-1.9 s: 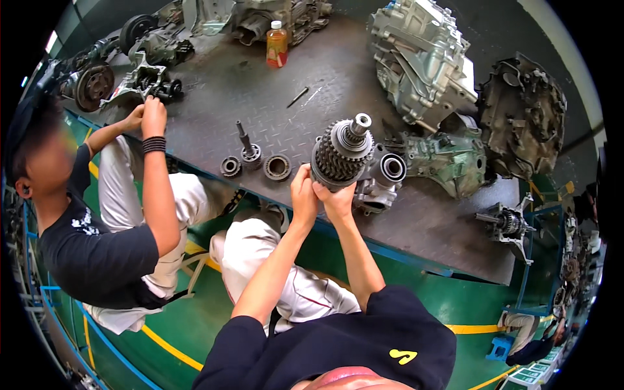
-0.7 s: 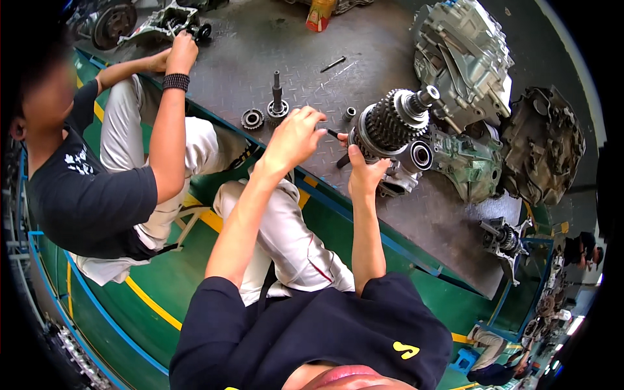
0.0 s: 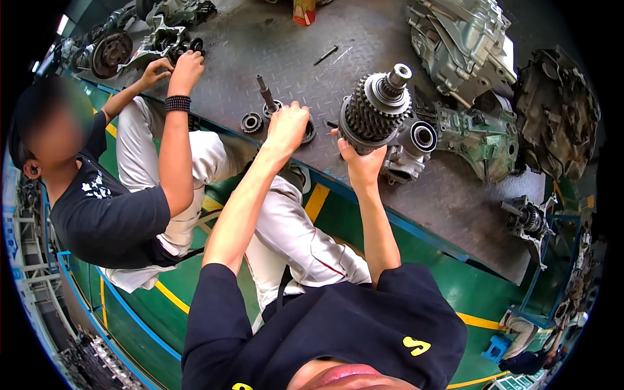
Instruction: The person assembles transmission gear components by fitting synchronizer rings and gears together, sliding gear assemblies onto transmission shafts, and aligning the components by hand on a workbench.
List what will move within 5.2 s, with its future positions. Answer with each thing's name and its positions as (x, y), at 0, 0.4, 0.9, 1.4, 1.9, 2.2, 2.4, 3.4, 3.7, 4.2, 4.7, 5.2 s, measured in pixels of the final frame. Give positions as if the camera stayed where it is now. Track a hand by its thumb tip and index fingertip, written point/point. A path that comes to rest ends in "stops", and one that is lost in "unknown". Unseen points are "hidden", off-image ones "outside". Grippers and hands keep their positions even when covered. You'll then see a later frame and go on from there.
main shaft with stacked gears: (375, 110) (372, 109) (371, 109) (356, 116) (343, 121) (338, 122) (340, 122) (359, 118) (366, 117) (387, 124) (396, 141) (392, 148)
dark synchronizer sleeve: (304, 131) (308, 125) (311, 90) stops
brass synchronizer ring: hidden hidden (311, 120) (328, 108) (367, 83) (359, 106) (359, 101) (376, 96) (385, 96) (407, 111) (425, 136) (421, 146)
left hand: (299, 119)/(300, 115) (301, 112)/(300, 108) (305, 82)/(302, 80) (315, 123)/(310, 108) (349, 106)/(385, 35) (348, 122)/(392, 53) (346, 123)/(386, 49) (375, 121)/(368, 75) (374, 115)/(370, 72) (271, 140)/(267, 126) (261, 147)/(255, 134) (282, 129)/(269, 103)
right hand: (334, 143)/(357, 117) (334, 142)/(359, 114) (334, 144)/(356, 116) (327, 145)/(355, 117) (323, 144)/(350, 116) (321, 146)/(350, 116) (322, 147)/(350, 116) (332, 138)/(360, 111) (335, 139)/(362, 109) (345, 146)/(358, 127) (348, 158)/(363, 130) (342, 160)/(356, 134)

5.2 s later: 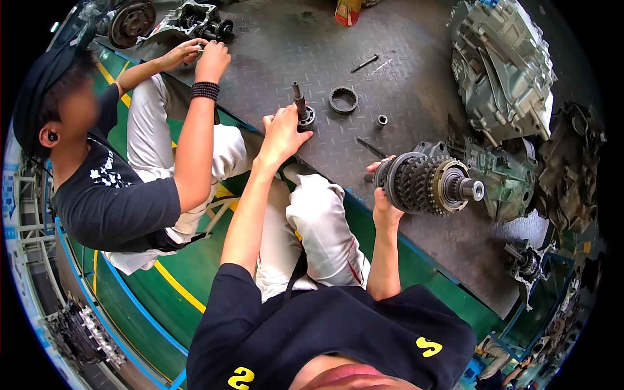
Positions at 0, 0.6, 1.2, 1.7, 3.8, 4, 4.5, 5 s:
main shaft with stacked gears: (422, 184) (423, 190) (402, 168) (389, 160) (411, 178) (390, 172) (394, 166) (398, 170)
brass synchronizer ring: (449, 186) (449, 196) (417, 156) (394, 147) (427, 165) hidden hidden hidden
splined synchronizer hub: (281, 127) (281, 127) (281, 127) (281, 127) (433, 165) (450, 184) (453, 178) (451, 175)
left hand: (310, 136)/(301, 107) (307, 135)/(298, 106) (430, 199)/(436, 129) (421, 185)/(430, 127) (420, 193)/(440, 112) (427, 206)/(473, 141) (430, 201)/(472, 124) (430, 199)/(466, 129)
right hand: (372, 188)/(389, 162) (368, 189)/(383, 167) (368, 175)/(400, 150) (357, 175)/(392, 147) (367, 176)/(397, 151) (363, 176)/(396, 155) (362, 176)/(391, 155) (368, 175)/(404, 152)

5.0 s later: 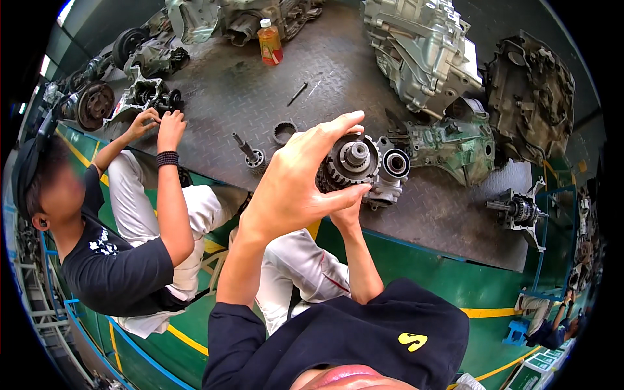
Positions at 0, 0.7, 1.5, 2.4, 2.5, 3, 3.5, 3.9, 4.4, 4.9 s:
main shaft with stacked gears: (342, 175) (343, 167) (354, 159) (340, 166) (337, 166) (328, 176) (329, 174) (328, 175) (330, 176) (324, 179)
dark synchronizer sleeve: (285, 133) (285, 133) (285, 133) (294, 116) (290, 102) (343, 144) (340, 145) (339, 150) (346, 150) (336, 151)
splined synchronizer hub: (354, 159) (350, 150) (369, 136) (346, 144) (341, 140) (320, 134) (321, 137) (321, 142) (326, 143) (315, 150)
left hand: (357, 188)/(357, 115) (359, 177)/(337, 106) (250, 169)/(236, 150) (305, 128)/(293, 100) (301, 116)/(291, 75) (345, 169)/(362, 113) (332, 176)/(364, 108) (323, 181)/(364, 113) (319, 181)/(378, 118) (313, 190)/(363, 108)
right hand: (316, 189)/(343, 158) (315, 186)/(339, 156) (320, 190)/(335, 164) (312, 190)/(335, 162) (312, 191)/(334, 163) (309, 189)/(330, 159) (307, 189)/(330, 157) (308, 192)/(331, 159) (311, 191)/(334, 159) (307, 194)/(329, 164)

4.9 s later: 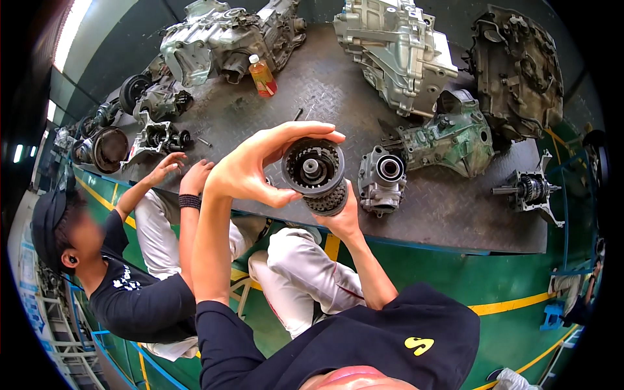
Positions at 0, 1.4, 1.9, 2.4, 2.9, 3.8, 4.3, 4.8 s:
main shaft with stacked gears: (325, 195) (332, 197) (338, 199) (345, 189) (343, 185) (337, 187) (337, 193) (337, 196)
dark synchronizer sleeve: (313, 166) (318, 165) (327, 168) (358, 166) (351, 162) (337, 162) (339, 170) (339, 174)
splined synchronizer hub: (313, 170) (323, 171) (335, 176) (359, 165) (352, 161) (338, 160) (339, 168) (340, 173)
short input shaft with gear: (259, 185) (259, 185) (259, 185) (259, 185) (260, 186) (233, 167) (245, 181) (263, 182)
left hand: (299, 202)/(331, 125) (306, 205)/(329, 126) (314, 207)/(341, 136) (236, 194)/(231, 183) (247, 149)/(250, 168) (214, 112)/(212, 140) (229, 145)/(229, 164) (270, 167)/(270, 174)

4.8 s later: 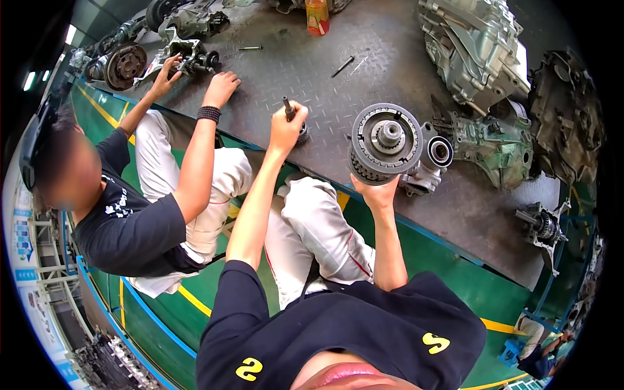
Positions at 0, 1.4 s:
main shaft with stacked gears: (376, 161) (363, 169)
dark synchronizer sleeve: (386, 138) (359, 153)
short input shaft with gear: (294, 122) (365, 79)
left hand: (306, 107)/(304, 115) (401, 98)/(411, 106)

